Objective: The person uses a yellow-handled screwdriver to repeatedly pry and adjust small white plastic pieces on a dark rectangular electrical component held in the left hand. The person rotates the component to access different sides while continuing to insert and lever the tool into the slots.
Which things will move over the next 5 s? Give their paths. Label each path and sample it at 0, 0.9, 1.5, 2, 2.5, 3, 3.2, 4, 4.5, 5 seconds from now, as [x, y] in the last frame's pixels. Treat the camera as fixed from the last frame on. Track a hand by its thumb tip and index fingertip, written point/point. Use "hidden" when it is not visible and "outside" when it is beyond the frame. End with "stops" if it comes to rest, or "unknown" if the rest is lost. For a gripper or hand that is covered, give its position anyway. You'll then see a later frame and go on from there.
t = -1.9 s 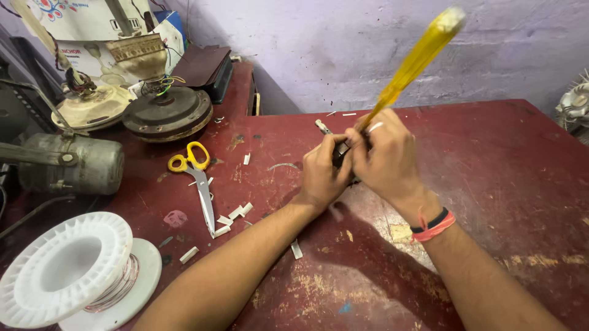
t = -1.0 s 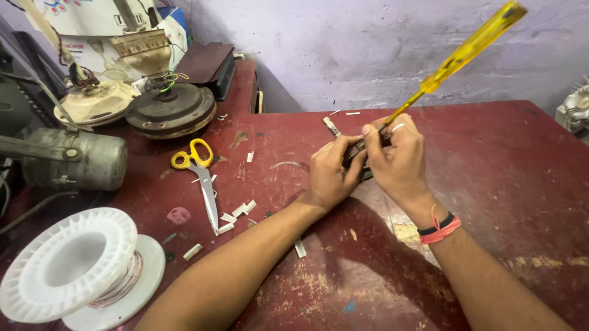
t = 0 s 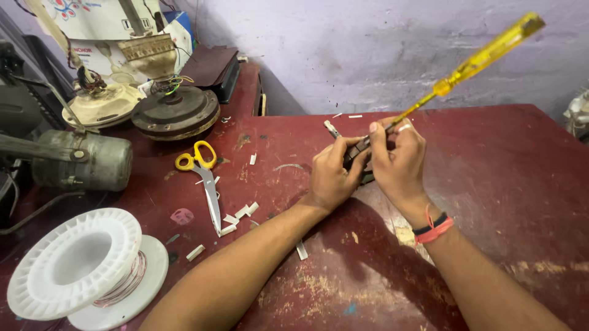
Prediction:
yellow-handled screwdriver: [446, 85] [468, 153] [468, 158] [451, 152] [433, 180] [445, 117] [437, 123] [433, 108] [429, 104] [433, 106]
left hand: [367, 152]/[360, 141] [359, 149]/[352, 137] [353, 142]/[329, 113] [370, 162]/[335, 112] [356, 164]/[346, 112] [369, 168]/[344, 116] [366, 163]/[346, 115] [363, 173]/[354, 118] stops
right hand: [373, 126]/[377, 133] [393, 124]/[388, 124] [396, 126]/[387, 128] [378, 132]/[372, 133] [371, 140]/[368, 128] [364, 133]/[366, 135] stops

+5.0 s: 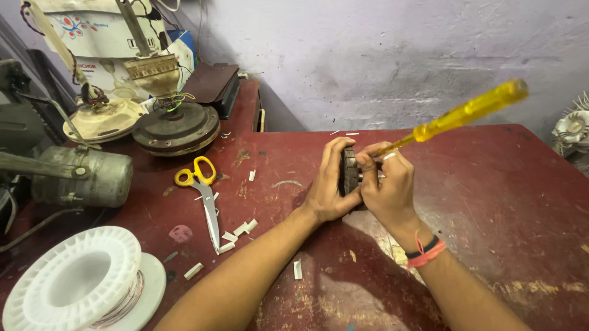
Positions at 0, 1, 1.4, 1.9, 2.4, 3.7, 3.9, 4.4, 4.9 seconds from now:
yellow-handled screwdriver: [428, 131] [438, 119] [448, 109] [442, 121] [444, 113] [450, 120] [453, 122] [445, 113] [446, 117]
dark slotted motor stator with shaft: [349, 172] [356, 175] [362, 178] [351, 172] [356, 177] stops
left hand: [364, 190]/[350, 140] [366, 194]/[363, 139] [372, 193]/[372, 151] [356, 171]/[351, 153] [363, 176]/[357, 164] [362, 175]/[358, 155] [362, 176]/[359, 156] stops
right hand: [360, 153]/[362, 155] [370, 150]/[373, 156] [385, 147]/[381, 156] [372, 154]/[370, 162] [376, 150]/[375, 157] [379, 151]/[376, 159] [385, 146]/[380, 159] [377, 147]/[376, 155] [375, 150]/[376, 163]

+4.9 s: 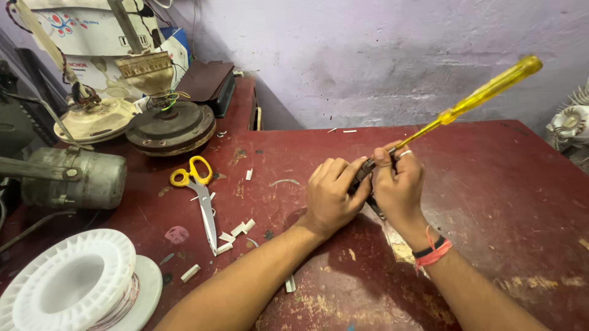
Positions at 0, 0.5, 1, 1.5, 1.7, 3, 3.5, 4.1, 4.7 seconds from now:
yellow-handled screwdriver: [451, 114] [443, 121] [442, 118] [447, 120] [456, 117] [460, 131] [458, 123] [454, 124] [441, 121]

